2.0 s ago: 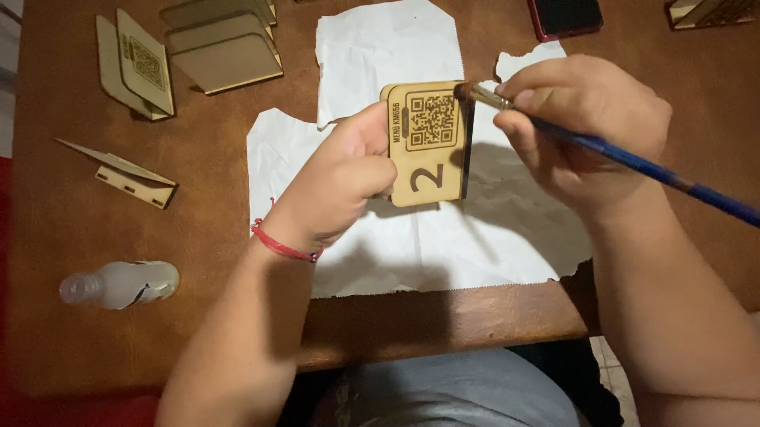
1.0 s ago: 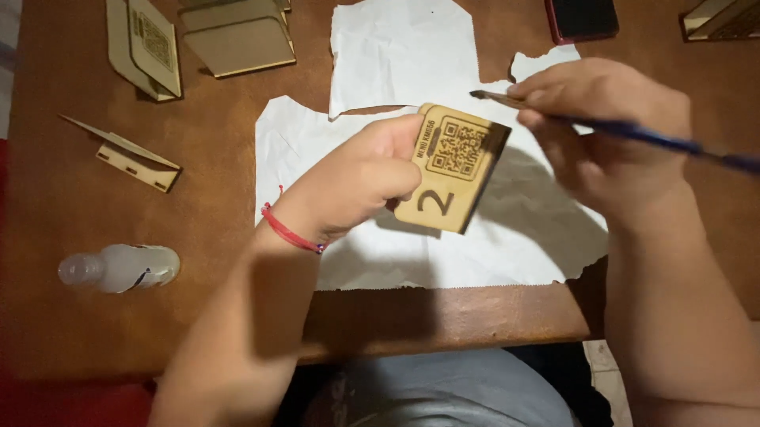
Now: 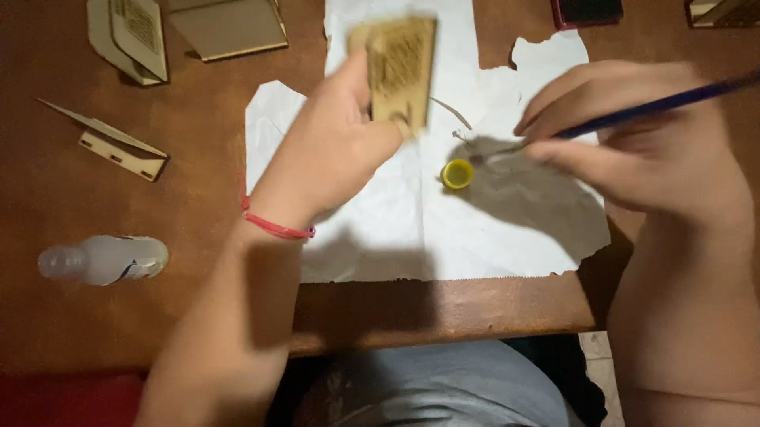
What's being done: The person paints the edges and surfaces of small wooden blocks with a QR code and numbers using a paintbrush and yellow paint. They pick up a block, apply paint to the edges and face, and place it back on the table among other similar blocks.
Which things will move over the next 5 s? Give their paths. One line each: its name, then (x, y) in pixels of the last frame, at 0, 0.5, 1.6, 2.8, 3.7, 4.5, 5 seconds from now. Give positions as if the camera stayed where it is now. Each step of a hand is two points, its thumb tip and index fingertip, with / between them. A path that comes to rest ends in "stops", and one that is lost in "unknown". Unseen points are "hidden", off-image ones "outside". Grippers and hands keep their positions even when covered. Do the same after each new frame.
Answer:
wooden stand with QR code and number 2: (395, 74) (444, 78) (439, 60) (471, 124) (470, 122) (479, 133) (485, 144)
blue-handled paintbrush: (617, 117) (559, 124) (547, 87) (622, 130) (609, 161) (611, 173) (620, 176)
left hand: (386, 140)/(421, 68) (440, 187)/(470, 73) (406, 176)/(452, 43) (423, 182)/(485, 86) (418, 184)/(481, 116) (422, 196)/(501, 115) (433, 202)/(506, 121)
right hand: (521, 146)/(534, 139) (482, 164)/(482, 160) (504, 115)/(514, 118) (535, 124)/(535, 127) (490, 170)/(491, 167) (498, 161)/(504, 157) (511, 147)/(519, 148)

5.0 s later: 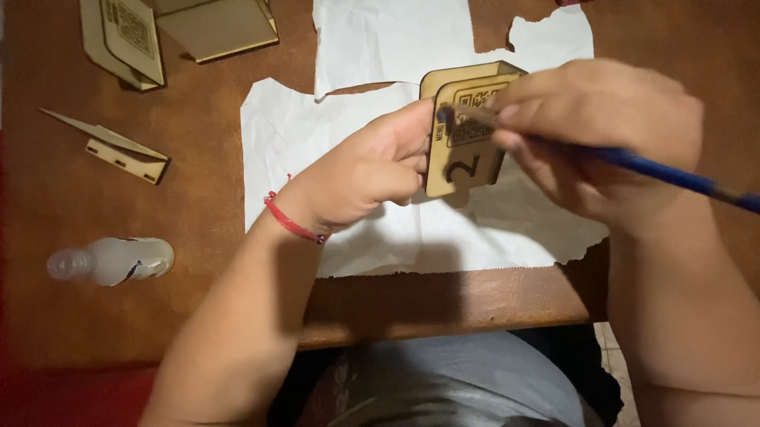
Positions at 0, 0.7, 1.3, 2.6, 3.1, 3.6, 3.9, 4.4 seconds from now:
wooden stand with QR code and number 2: (470, 128) (467, 129) (436, 112) (449, 122) (459, 120) (453, 105) (443, 100) (420, 92)
blue-handled paintbrush: (606, 154) (645, 103) (630, 135) (639, 120) (630, 134) (656, 78) (647, 163) (620, 154)
left hand: (419, 191)/(493, 104) (411, 179)/(478, 102) (380, 167)/(457, 79) (389, 177)/(468, 94) (423, 178)/(491, 88) (419, 172)/(477, 68) (428, 161)/(471, 75) (369, 165)/(439, 63)
right hand: (491, 129)/(501, 130) (573, 86)/(584, 79) (501, 142)/(505, 146) (533, 99)/(538, 101) (497, 105)/(504, 98) (554, 40)/(560, 56) (527, 92)/(531, 85) (485, 164)/(486, 161)

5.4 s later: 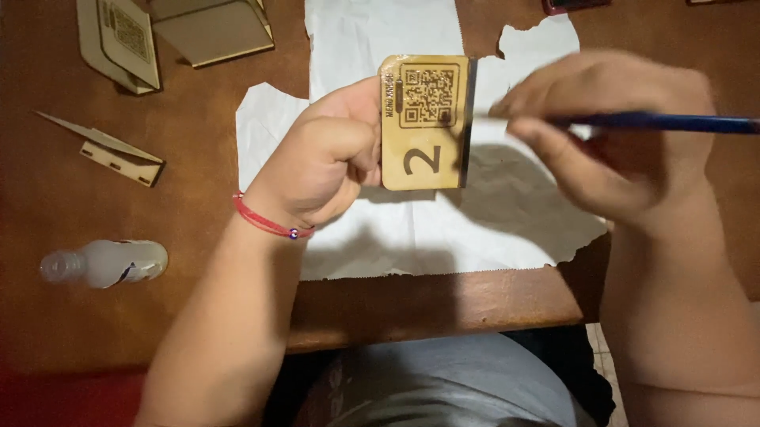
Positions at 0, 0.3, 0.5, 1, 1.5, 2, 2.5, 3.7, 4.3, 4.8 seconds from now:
blue-handled paintbrush: (612, 121) (609, 120) (598, 149) (592, 133) (600, 112) (577, 138) (575, 106) (551, 154) (564, 99) (545, 139)
left hand: (369, 173)/(450, 88) (371, 174)/(450, 92) (368, 174)/(443, 85) (367, 169)/(443, 80) (370, 172)/(450, 94) (374, 178)/(446, 117) (375, 176)/(445, 109) (368, 168)/(436, 109) (375, 178)/(442, 123) (381, 184)/(446, 133)
right hand: (507, 123)/(521, 129) (508, 89)/(511, 92) (473, 145)/(484, 152) (475, 149)/(489, 155) (517, 118)/(521, 117) (458, 151)/(466, 149) (458, 147)/(471, 148) (455, 163)/(470, 160) (515, 91)/(520, 85) (430, 166)/(439, 155)

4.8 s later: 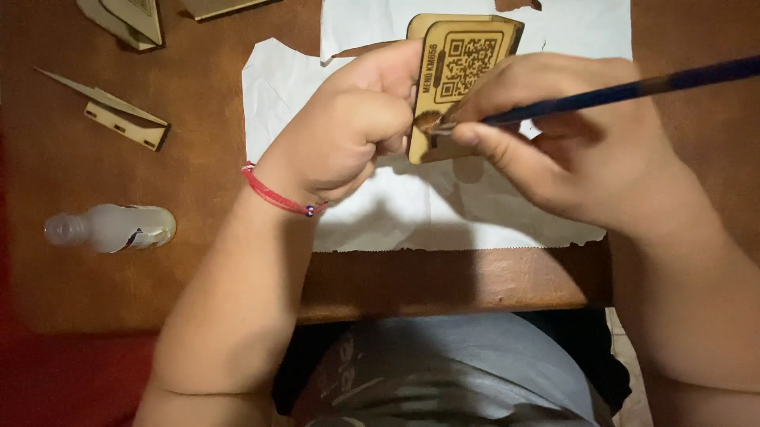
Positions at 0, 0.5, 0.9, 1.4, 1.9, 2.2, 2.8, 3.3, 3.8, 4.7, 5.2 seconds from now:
wooden stand with QR code and number 2: (460, 81) (453, 81) (451, 82) (451, 76) (452, 85) (455, 81) (444, 74) (432, 64) (395, 41) (440, 23) (436, 24)
blue-handled paintbrush: (594, 97) (586, 111) (571, 199) (579, 178) (604, 140) (612, 81) (606, 128) (598, 101) (644, 57) (538, 53) (550, 49)
left hand: (397, 151)/(473, 93) (387, 140)/(459, 72) (386, 141)/(463, 75) (373, 133)/(454, 71) (373, 130)/(431, 89) (376, 130)/(439, 80) (372, 125)/(431, 79) (370, 120)/(430, 57) (353, 92)/(397, 25) (453, 141)/outside (449, 142)/(466, 3)
right hand: (453, 130)/(464, 118) (473, 141)/(474, 137) (450, 185)/(447, 190) (453, 196)/(458, 183) (472, 164)/(475, 153) (476, 116)/(488, 115) (483, 139)/(498, 139) (470, 134)/(478, 131) (548, 72)/(559, 72) (477, 119)/(486, 120) (485, 98)/(506, 100)

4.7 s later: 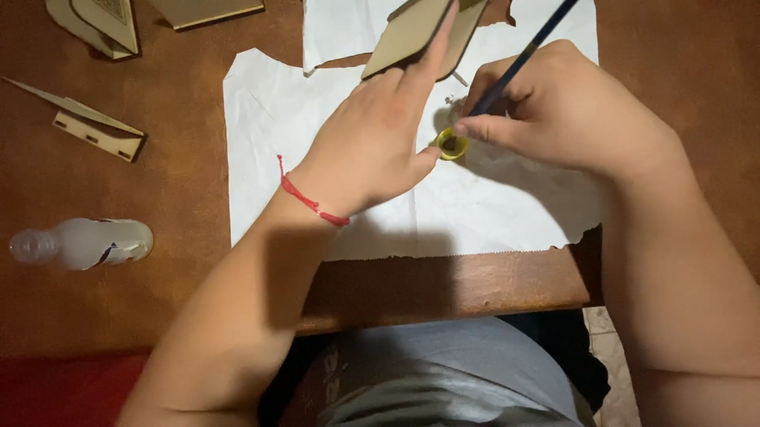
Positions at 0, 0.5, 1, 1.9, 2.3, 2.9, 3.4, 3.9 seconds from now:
wooden stand with QR code and number 2: (425, 36) (421, 37) (379, 15) (407, 43) (413, 50) (416, 63) (417, 67) (419, 71)
blue-handled paintbrush: (518, 65) (529, 62) (553, 55) (615, 88) (614, 125) (608, 114) (600, 84) (583, 117)
left hand: (438, 148)/(451, 14) (435, 150)/(450, 17) (386, 121)/outside (363, 116)/outside (363, 122)/(430, 21) (362, 127)/(434, 30) (362, 125)/(429, 41) (367, 126)/(430, 54)
right hand: (462, 127)/(470, 128) (469, 108)/(489, 109) (501, 76)/(517, 81) (491, 103)/(499, 103) (488, 98)/(491, 96) (486, 94)/(488, 93) (477, 92)/(487, 91) (449, 136)/(453, 130)

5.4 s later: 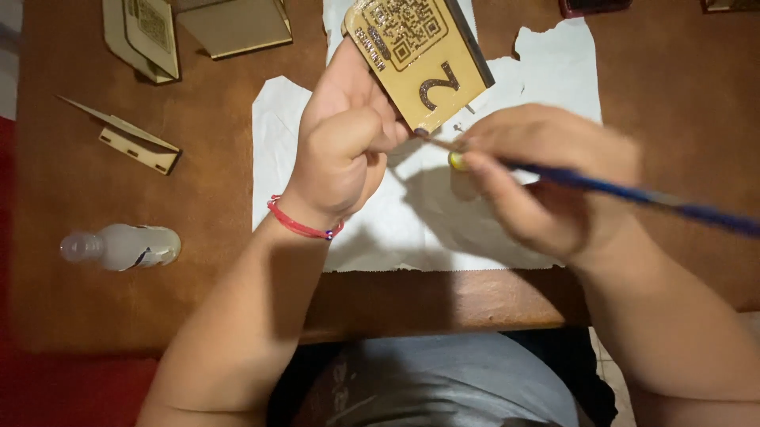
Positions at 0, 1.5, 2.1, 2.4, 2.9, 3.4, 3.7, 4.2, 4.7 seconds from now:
wooden stand with QR code and number 2: (418, 56) (427, 42) (443, 51) (448, 57) (462, 58) (483, 124) (497, 155) (499, 172) (498, 172)
blue-handled paintbrush: (591, 185) (635, 181) (603, 256) (623, 213) (604, 225) (614, 166) (628, 131) (635, 113) (630, 102)
left hand: (387, 138)/(411, 26) (421, 136)/(428, 40) (399, 174)/(430, 27) (402, 184)/(434, 28) (407, 190)/(448, 40) (426, 193)/(497, 98) (441, 203)/(510, 124) (434, 211)/(522, 140) (446, 201)/(519, 134)
right hand: (473, 145)/(469, 149) (523, 109)/(512, 113) (477, 171)/(472, 164) (496, 134)/(488, 133) (467, 163)/(461, 170) (493, 159)/(498, 157) (525, 110)/(537, 108) (520, 111)/(544, 111) (557, 128)/(566, 121)

